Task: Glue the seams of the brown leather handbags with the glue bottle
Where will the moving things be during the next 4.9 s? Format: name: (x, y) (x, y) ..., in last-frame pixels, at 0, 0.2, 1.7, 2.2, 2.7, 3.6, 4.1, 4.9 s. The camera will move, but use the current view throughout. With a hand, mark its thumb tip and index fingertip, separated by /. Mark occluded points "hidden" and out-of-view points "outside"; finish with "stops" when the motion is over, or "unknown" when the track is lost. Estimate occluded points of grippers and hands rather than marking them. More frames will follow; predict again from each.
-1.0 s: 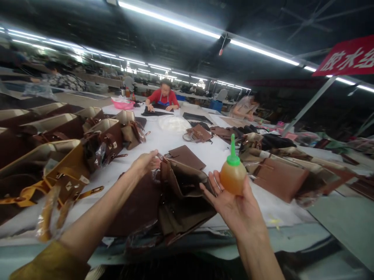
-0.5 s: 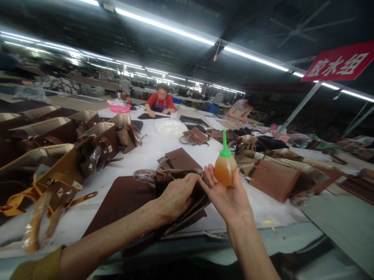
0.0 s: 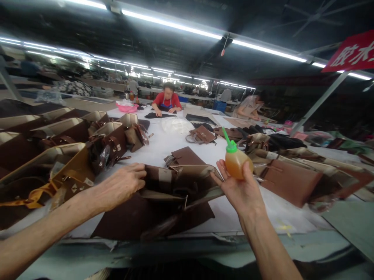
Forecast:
glue bottle with green nozzle: (237, 162) (228, 158) hidden hidden (275, 224) (255, 211) (255, 213) (254, 220)
brown leather handbag: (177, 194) (171, 193) (181, 187) (177, 191) (153, 231) (158, 237) stops
left hand: (138, 188)/(138, 196) (126, 196)/(143, 193) (172, 178)/(169, 173) (166, 170)/(172, 166) (169, 184)/(176, 187) (175, 191)/(181, 200) stops
right hand: (246, 160)/(230, 158) (237, 156)/(221, 155) unknown

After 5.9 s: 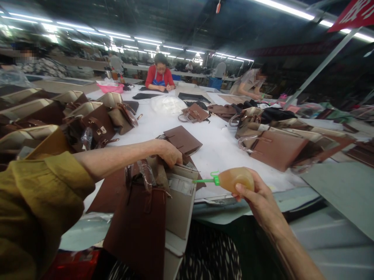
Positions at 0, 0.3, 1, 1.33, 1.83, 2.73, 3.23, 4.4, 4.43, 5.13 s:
glue bottle with green nozzle: (235, 180) (235, 187) (235, 213) (233, 229) (235, 199) (246, 209) (230, 192) (207, 176) (207, 176) (208, 183)
brown leather handbag: (152, 212) (151, 213) (153, 215) (153, 214) (152, 216) (146, 193) hidden hidden hidden (148, 204)
left hand: (169, 169)/(174, 175) (169, 168)/(174, 176) (171, 169)/(174, 177) (170, 170)/(174, 177) (171, 169)/(175, 177) (154, 150)/(161, 159) unknown
right hand: (236, 182)/(237, 172) (236, 188)/(235, 176) (235, 216)/(236, 198) (233, 233)/(235, 210) (236, 202)/(240, 188) (248, 213)/(243, 204) (231, 193)/(230, 188) (207, 175)/(211, 168) (207, 175)/(211, 169) (208, 181)/(210, 177)

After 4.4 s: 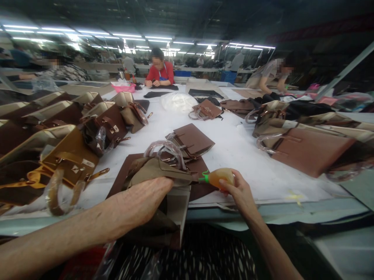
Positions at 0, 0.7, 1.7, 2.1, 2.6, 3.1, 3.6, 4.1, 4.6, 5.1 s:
glue bottle with green nozzle: (221, 179) (222, 187) (221, 192) (221, 196) (222, 208) (223, 226) (229, 244) (228, 246) (228, 251) (231, 266)
right hand: (221, 179)/(225, 171) (223, 185)/(224, 180) (221, 190)/(222, 187) (221, 194)/(222, 189) (221, 206)/(221, 198) (222, 224)/(221, 211) (228, 243)/(226, 227) (229, 244)/(225, 239) (230, 248)/(225, 246) (231, 263)/(230, 253)

